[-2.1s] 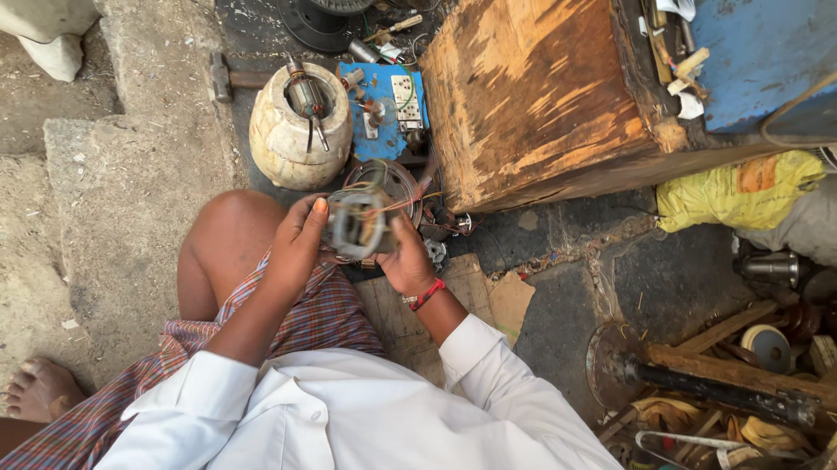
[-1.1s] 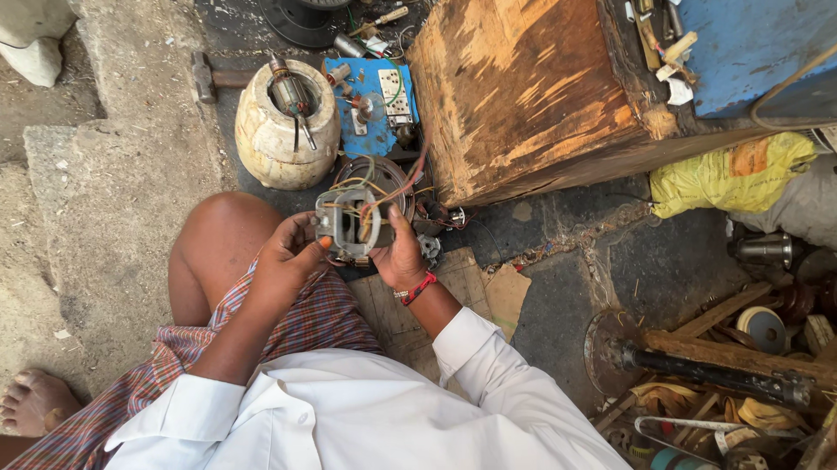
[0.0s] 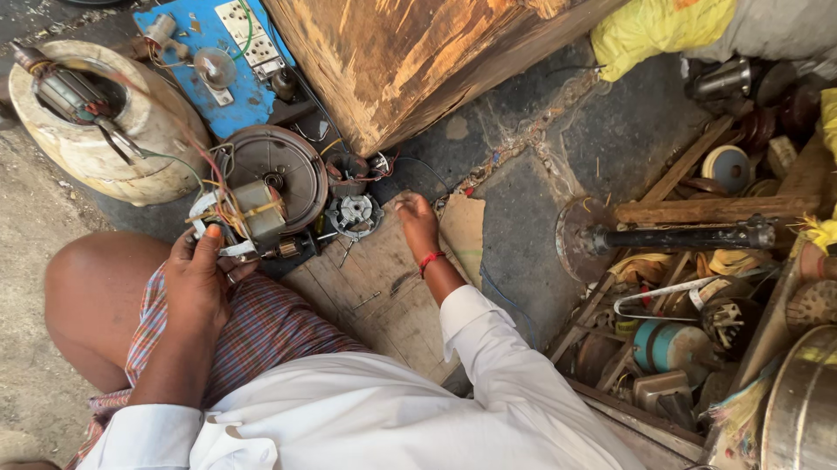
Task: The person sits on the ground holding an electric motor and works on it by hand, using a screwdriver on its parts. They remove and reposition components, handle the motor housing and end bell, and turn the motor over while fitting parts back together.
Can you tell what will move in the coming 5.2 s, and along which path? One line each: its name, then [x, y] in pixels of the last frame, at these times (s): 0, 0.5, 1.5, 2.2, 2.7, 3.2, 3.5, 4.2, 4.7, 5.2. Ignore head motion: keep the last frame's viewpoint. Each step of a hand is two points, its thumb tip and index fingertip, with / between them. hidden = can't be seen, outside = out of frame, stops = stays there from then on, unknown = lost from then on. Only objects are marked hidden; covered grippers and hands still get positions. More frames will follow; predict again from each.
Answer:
motor housing with yellow and red wires: [243, 218] [349, 226] [430, 174] stops
silver motor end bracket: [381, 166] [381, 166] [381, 166] [383, 163] [384, 169] [384, 163] [386, 165] [393, 168] [400, 188] [374, 173]
left hand: [215, 229]/[217, 220] [338, 240]/[320, 214] [191, 258]/[203, 246] [182, 264]/[198, 252] [186, 261]/[202, 251] [187, 259]/[204, 249] [188, 260]/[204, 250] [193, 260]/[209, 250] [212, 256]/[224, 247] [217, 257]/[230, 247]
right hand: [394, 193]/[395, 185] [381, 228]/[371, 201] [451, 167]/[452, 167] [370, 156]/[378, 146] [381, 162]/[387, 151] [380, 155]/[385, 148] [381, 159]/[388, 151] [389, 173]/[396, 159] [396, 178]/[394, 174] [352, 168]/[366, 167]

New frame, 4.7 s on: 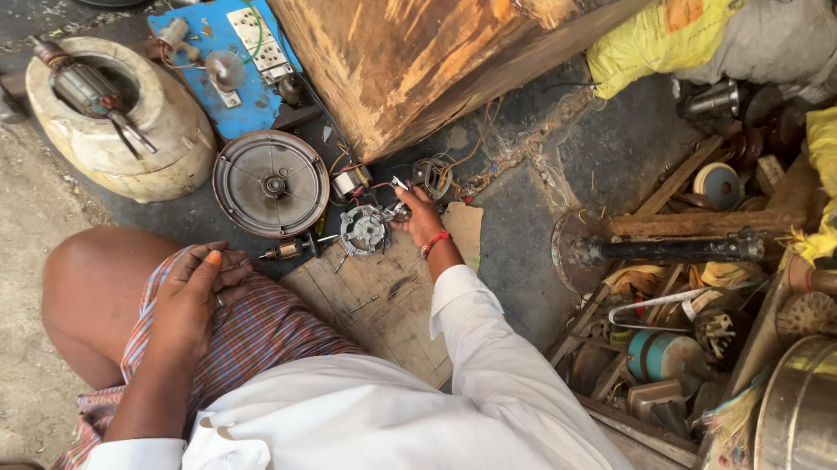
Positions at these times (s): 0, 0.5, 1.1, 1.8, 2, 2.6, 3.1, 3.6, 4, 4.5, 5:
grey motor stator with windings: [351, 181] [348, 180] [354, 178] [347, 180] [344, 179] [345, 173] [366, 169] [243, 202] [106, 317] [1, 344] outside
silver motor end bracket: [402, 195] [376, 180] [373, 174] hidden hidden hidden hidden hidden hidden hidden outside
left hand: [213, 255]/[226, 247] [218, 256]/[231, 247] [213, 253]/[228, 245] [214, 252]/[226, 243] [214, 249]/[227, 242] [158, 239]/[177, 225] [184, 252]/[206, 236] [174, 206]/[174, 172] [93, 309]/[79, 240] outside/[12, 262] outside
right hand: [398, 185]/[396, 182] [355, 174]/[368, 174] [336, 176]/[388, 151] [338, 198]/[355, 160] [335, 201]/[345, 156] [342, 187]/[349, 148] [365, 183]/[381, 148] [273, 207]/[216, 158] [110, 298]/[23, 319] [25, 354]/outside [7, 397]/outside

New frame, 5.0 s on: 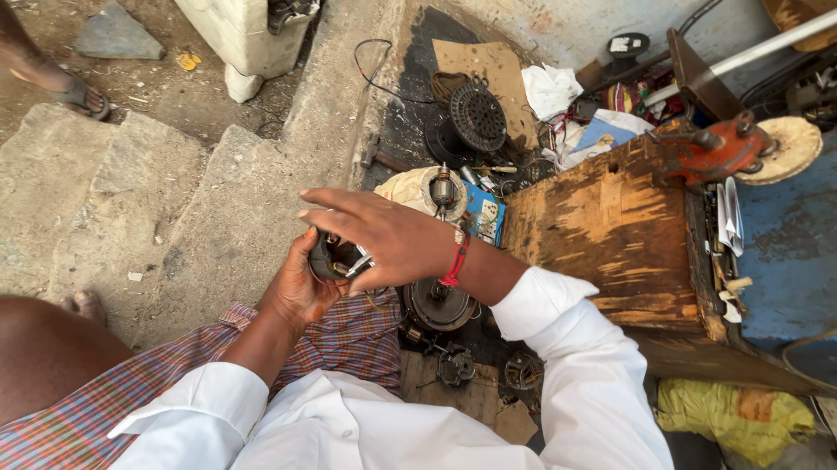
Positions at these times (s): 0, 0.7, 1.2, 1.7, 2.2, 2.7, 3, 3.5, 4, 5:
grey motor stator with windings: [331, 257] [323, 256] [321, 249] [310, 243] [310, 245] [300, 239] [302, 239] [346, 267] [395, 265] [432, 286]
silver motor end bracket: [356, 261] [348, 238] [368, 212] [355, 229] [340, 231] [319, 236] [325, 229] [361, 258] [412, 260] [458, 275]
left hand: [310, 228]/[346, 223] [297, 231]/[335, 227] [296, 231]/[333, 226] [307, 237]/[312, 204] [317, 243]/[312, 205] [295, 238]/[325, 219] [282, 234]/[321, 218] [332, 258]/[361, 245] [391, 262]/[406, 247] [428, 280]/[431, 257]
right hand: [354, 303]/[306, 213] [347, 291]/[343, 196] [372, 258]/[372, 177] [348, 265]/[351, 195] [340, 265]/[348, 212] [340, 223]/[354, 187] [382, 207]/[365, 194] [411, 283]/[418, 260] [427, 317]/[459, 262] [445, 304]/[467, 260]

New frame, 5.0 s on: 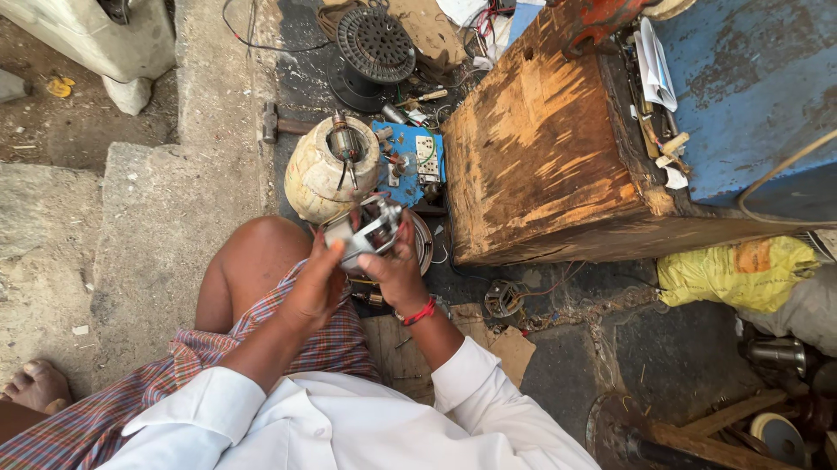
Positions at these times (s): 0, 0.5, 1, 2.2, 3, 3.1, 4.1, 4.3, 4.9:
grey motor stator with windings: [349, 244] [370, 246] [337, 273] [315, 270] [320, 266] [319, 261] [355, 235] stops
silver motor end bracket: [374, 223] [386, 220] [336, 237] [302, 238] [306, 239] [305, 234] [333, 211] stops
left hand: [337, 240]/[345, 213] [323, 226]/[298, 215] [321, 222]/[333, 221] [272, 237]/[310, 237] [274, 237]/[314, 231] [273, 232]/[313, 228] [317, 214]/[333, 202] [317, 208]/[340, 202] [320, 213]/[341, 209]
right hand: [363, 260]/[381, 204] [390, 250]/[384, 204] [349, 275]/[337, 213] [334, 256]/[326, 213] [403, 206]/[407, 182] [391, 232]/[397, 214] [338, 260]/[371, 211] [346, 254]/[379, 208] [343, 254]/[376, 207]

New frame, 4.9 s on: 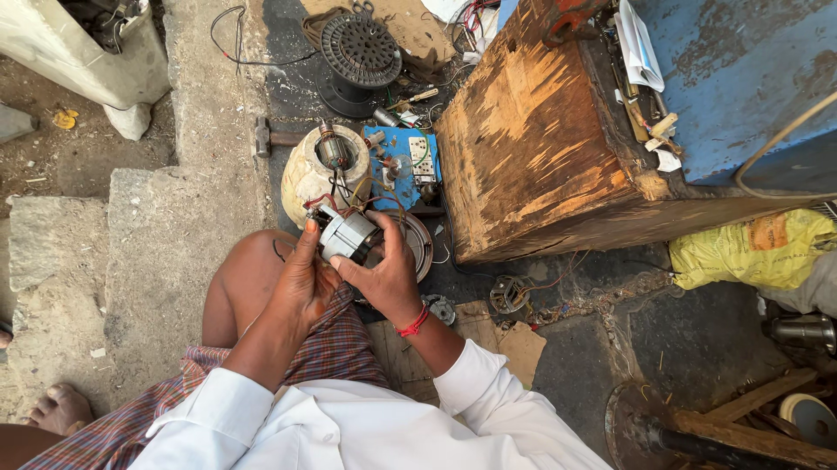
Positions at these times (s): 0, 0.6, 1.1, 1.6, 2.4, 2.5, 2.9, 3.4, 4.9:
grey motor stator with windings: [353, 239] [350, 240] [372, 243] [378, 251] [377, 252] [379, 253] [386, 247] [386, 249] [382, 278]
silver motor end bracket: [328, 222] [321, 228] [318, 228] [322, 227] [328, 234] [328, 235] [328, 236] [328, 239] [322, 258]
left hand: [312, 222]/[334, 216] [302, 223]/[336, 218] [276, 219]/[317, 220] [291, 230]/[329, 210] [310, 245]/[328, 212] [311, 247]/[326, 212] [314, 250]/[325, 209] [322, 255]/[324, 211] [315, 295]/[320, 213]
right hand: [336, 261]/[366, 212] [330, 262]/[368, 213] [374, 257]/[381, 211] [379, 274]/[395, 214] [380, 275]/[393, 212] [383, 275]/[395, 213] [398, 268]/[399, 209] [398, 269]/[402, 208] [372, 323]/[404, 237]

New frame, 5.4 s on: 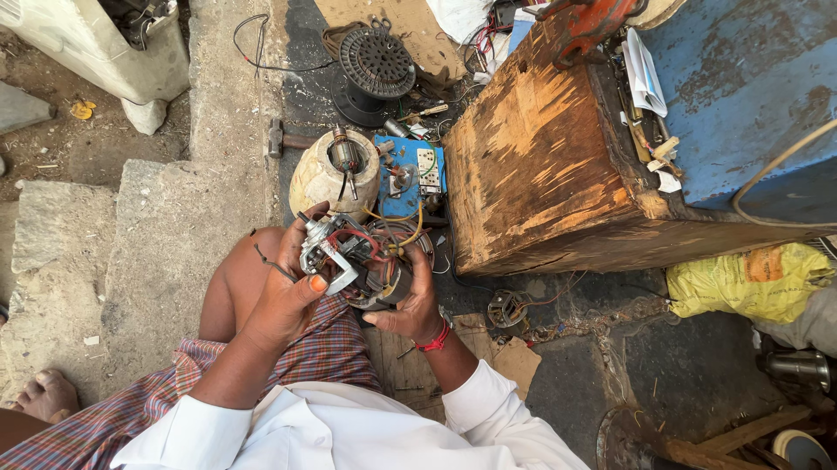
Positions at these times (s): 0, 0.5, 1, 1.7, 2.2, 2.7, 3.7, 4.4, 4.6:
grey motor stator with windings: [378, 277] [375, 273] [369, 273] [367, 271] [366, 271] [360, 271] [327, 264] [365, 269] [369, 270]
silver motor end bracket: [327, 252] [322, 250] [321, 258] [324, 250] [325, 248] [319, 247] [289, 238] [343, 244] [353, 245]
left hand: [315, 281]/[324, 208] [318, 275]/[317, 206] [325, 286]/[314, 209] [342, 284]/[315, 213] [343, 279]/[320, 216] [338, 281]/[309, 215] [284, 264]/[299, 231] [333, 246]/[360, 245] [338, 246]/[369, 250]
right hand: [369, 319]/[396, 233] [362, 317]/[386, 233] [353, 316]/[379, 233] [350, 308]/[374, 232] [351, 307]/[376, 235] [341, 308]/[372, 236] [311, 298]/[349, 229] [345, 287]/[396, 247] [351, 288]/[400, 251]

